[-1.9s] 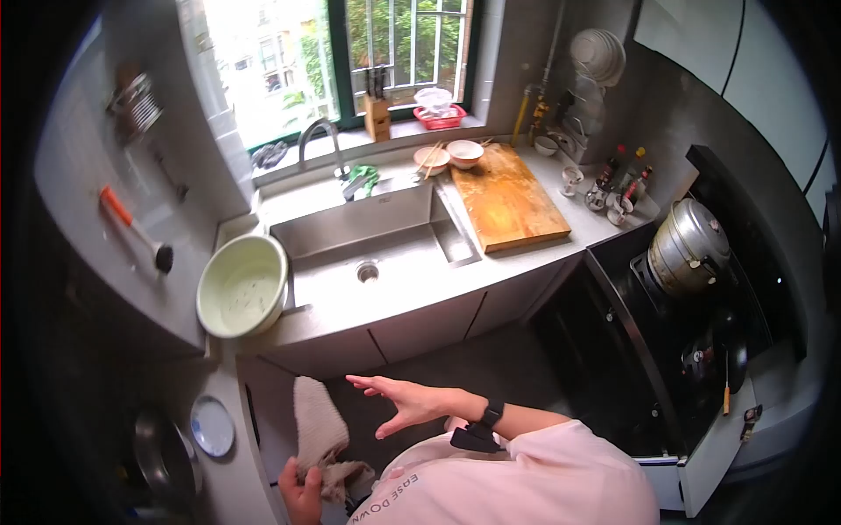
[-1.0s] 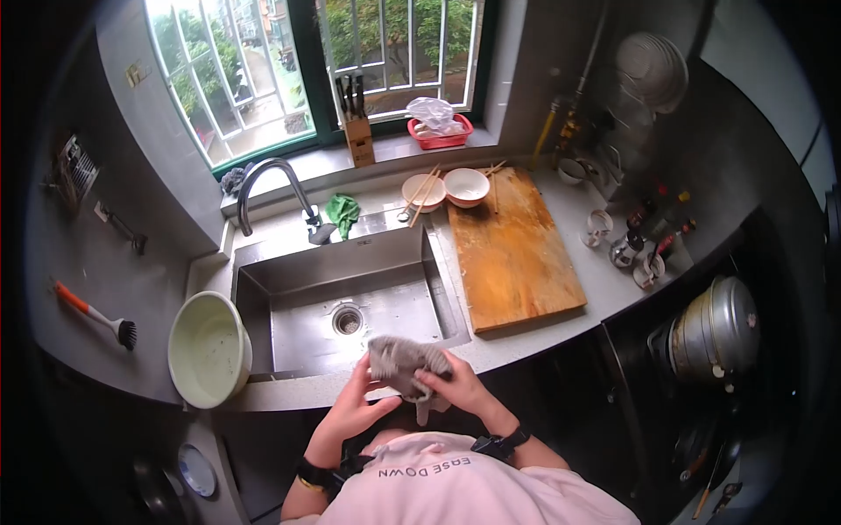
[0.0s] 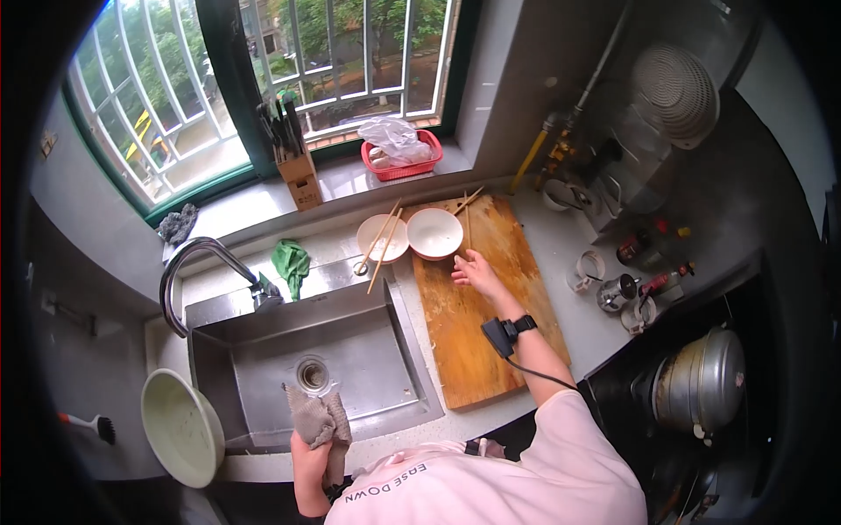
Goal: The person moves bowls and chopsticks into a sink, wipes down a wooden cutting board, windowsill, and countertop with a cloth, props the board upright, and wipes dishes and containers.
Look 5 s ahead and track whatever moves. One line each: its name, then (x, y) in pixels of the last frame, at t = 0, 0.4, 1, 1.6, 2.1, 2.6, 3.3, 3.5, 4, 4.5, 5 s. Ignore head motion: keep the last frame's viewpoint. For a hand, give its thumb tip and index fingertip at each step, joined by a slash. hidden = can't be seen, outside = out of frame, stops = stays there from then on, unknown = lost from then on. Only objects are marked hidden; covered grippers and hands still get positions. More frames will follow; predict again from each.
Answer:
grey-brown dish cloth: (319, 423) (293, 427) (283, 423) (268, 416) (275, 415) (275, 433) (356, 434) (356, 431) (348, 427) (330, 421) (304, 433)
white bowl with red outside: (434, 234) (437, 237) (346, 366) (366, 332) stops
wooden chopsticks: (382, 244) (382, 244) (382, 244) (382, 244) (380, 246) (372, 267) (354, 397) (354, 395) (330, 361) (413, 234) (476, 204)
left hand: (332, 435)/(322, 414) (309, 438)/(294, 418) (296, 436)/(283, 417) (282, 425)/(267, 404) (291, 426)/(276, 406) (290, 443)/(274, 422) (326, 393)/(349, 395) (332, 391)/(350, 395) (339, 394)/(343, 398) (319, 396)/(320, 390) (280, 414)/(286, 412)
right hand: (458, 256)/(462, 252) (452, 252)/(444, 248) (365, 371)/(357, 369) (369, 344)/(375, 345) (398, 233)/(387, 221) (372, 255)/(359, 244) (348, 391)/(324, 384) (348, 391)/(321, 385) (345, 354)/(334, 351) (418, 265)/(415, 269) (455, 214)/(481, 214)

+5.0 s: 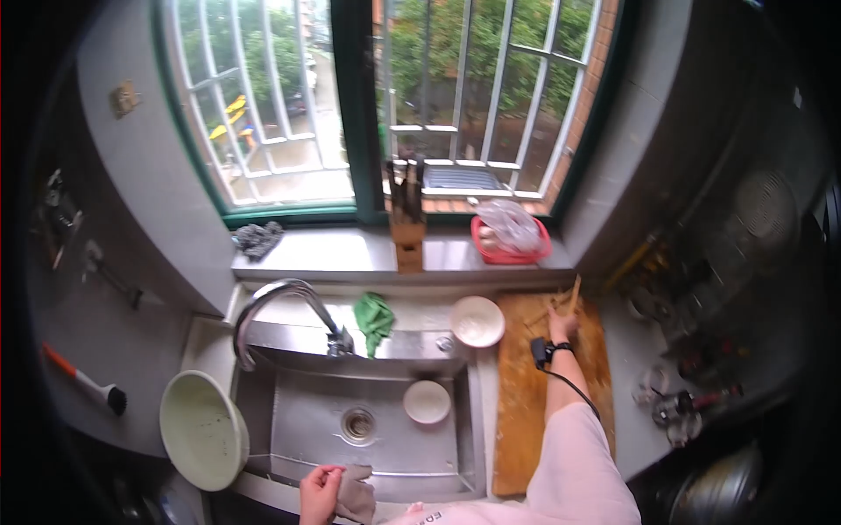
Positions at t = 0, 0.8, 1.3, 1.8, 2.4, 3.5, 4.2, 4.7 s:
grey-brown dish cloth: (355, 493) (391, 514) (408, 521) (376, 505) (351, 492) (353, 483) (304, 487) (304, 485)
white bowl with pink outside: (477, 322) (477, 322) (477, 322) (477, 322) (477, 322) (477, 322) (471, 326) (383, 448)
wooden chopsticks: (568, 302) (544, 363) (412, 411) (414, 402) (410, 441) (417, 431) stops
left hand: (336, 471)/(342, 470) (407, 495)/(403, 490) (415, 494)/(417, 492) (373, 483)/(372, 485) (335, 469)/(341, 477) (338, 481)/(335, 459) (293, 488)/(287, 473) (294, 488)/(288, 474)
right hand: (547, 309)/(571, 313) (523, 407)/(510, 411) (399, 485)/(395, 486) (415, 455)/(411, 456) (414, 464)/(423, 459) (378, 493)/(374, 457) (480, 343)/(476, 337) (403, 452)/(394, 439)

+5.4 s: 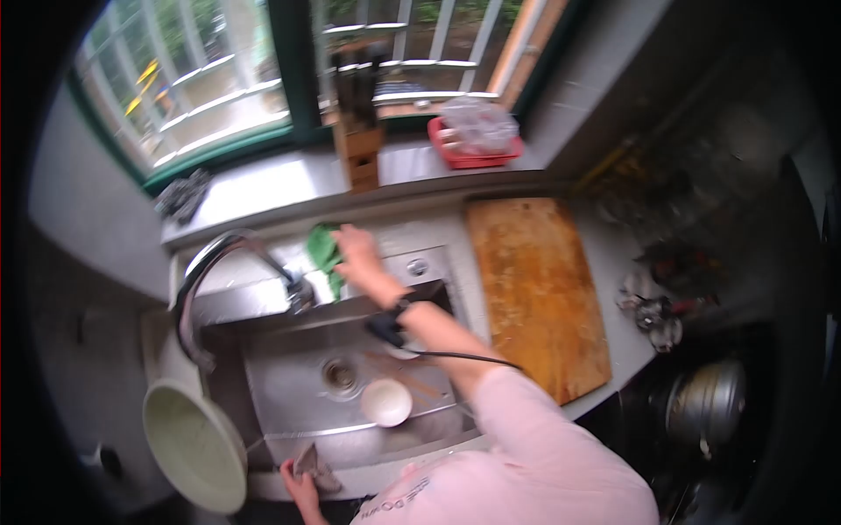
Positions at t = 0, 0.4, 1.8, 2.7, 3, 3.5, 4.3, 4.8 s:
grey-brown dish cloth: (315, 469) (315, 468) (335, 498) stops
green cloth: (325, 251) (332, 283) (416, 436) (386, 446) (355, 414) (392, 416) (612, 331) (555, 348)
left hand: (305, 476)/(292, 461) (299, 470)/(292, 463) (408, 471)/(445, 458) (403, 455)/(408, 446) (379, 405)/(382, 404) (422, 433)/(413, 426) (511, 446)/(491, 409) (516, 418)/(502, 406)
right hand: (340, 268)/(336, 236) (347, 295)/(345, 273) (451, 470)/(439, 446) (394, 469)/(365, 454) (376, 426)/(360, 414) (446, 446)/(434, 429) (626, 338)/(631, 330) (556, 374)/(560, 358)

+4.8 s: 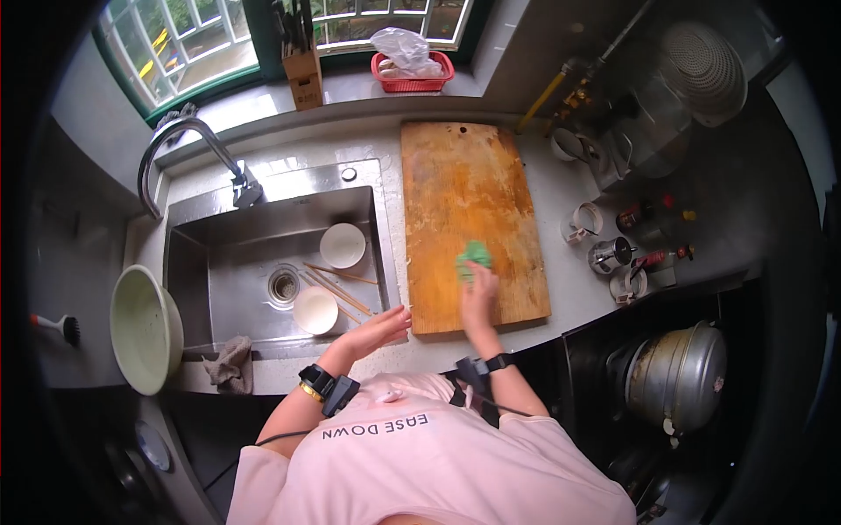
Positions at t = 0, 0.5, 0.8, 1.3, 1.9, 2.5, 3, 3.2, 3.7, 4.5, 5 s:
green cloth: (473, 260) (500, 260) (450, 290) (561, 259) (457, 234) (350, 278) (455, 258) (375, 292) (472, 256) (512, 185) (475, 126)
left hand: (403, 311)/(405, 309) (364, 290)/(369, 291) (375, 292)/(371, 286) (409, 324)/(388, 287) (409, 338)/(400, 303) (398, 332)/(405, 310) (393, 330)/(395, 311) (379, 328)/(387, 326) (414, 328)/(401, 295) stops
right hand: (467, 284)/(468, 264) (504, 270)/(518, 248) (447, 311)/(447, 294) (559, 264)/(565, 253) (472, 238)/(474, 224) (371, 264)/(365, 253) (455, 274)/(449, 261) (391, 285)/(383, 275) (481, 276)/(480, 247) (515, 194)/(511, 182) (479, 120)/(478, 112)

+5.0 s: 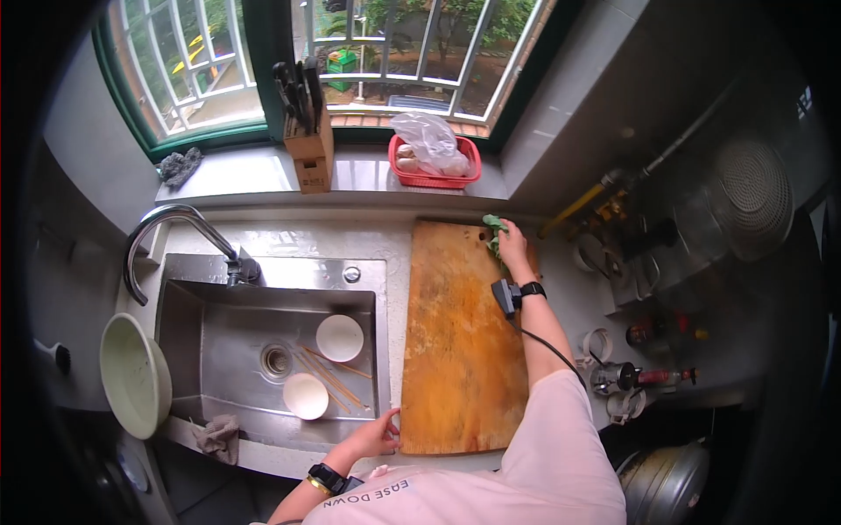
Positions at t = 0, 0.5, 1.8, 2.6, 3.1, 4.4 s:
green cloth: (495, 236) (342, 334) (464, 338) (463, 325) (401, 330) (542, 364)
right hand: (501, 231)/(502, 220) (359, 324)/(348, 314) (483, 321)/(488, 306) (476, 347)/(478, 333) (397, 341)/(394, 331) (551, 362)/(556, 359)

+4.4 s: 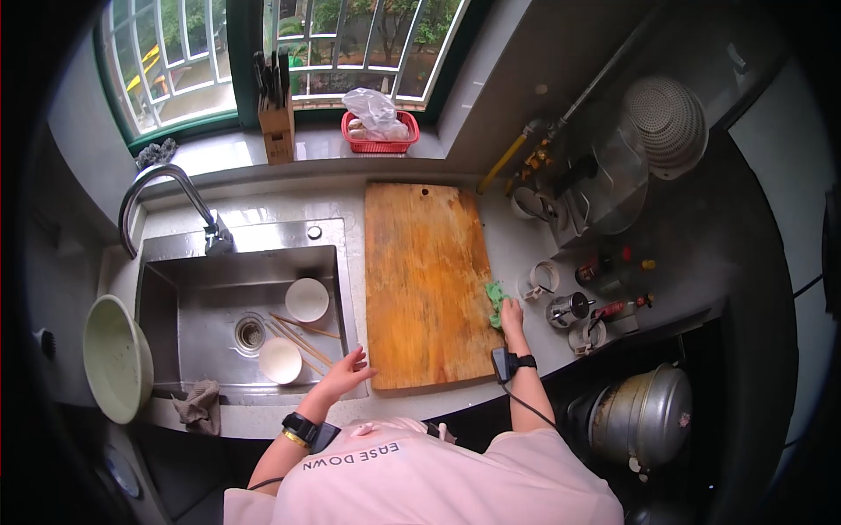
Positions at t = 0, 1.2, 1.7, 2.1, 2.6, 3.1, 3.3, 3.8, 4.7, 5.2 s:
green cloth: (495, 301) (494, 252) (493, 190) (483, 197) (395, 192) (341, 197) (329, 215) (336, 199) (268, 250) (456, 184)
left hand: (375, 371)/(360, 347) (331, 345)/(337, 342) (291, 315)/(296, 311) (290, 309)/(296, 307) (283, 305)/(290, 303) (264, 310)/(269, 307) (254, 309)/(259, 307) (242, 316)/(248, 312) (227, 313)/(232, 311) (235, 313)/(238, 309)
right hand: (503, 295)/(508, 294) (505, 248)/(511, 246) (495, 181)/(504, 182) (473, 206)/(475, 207) (381, 198)/(385, 199) (334, 212)/(335, 205) (326, 234)/(325, 225) (347, 194)/(348, 185) (269, 258)/(263, 240) (456, 176)/(463, 175)

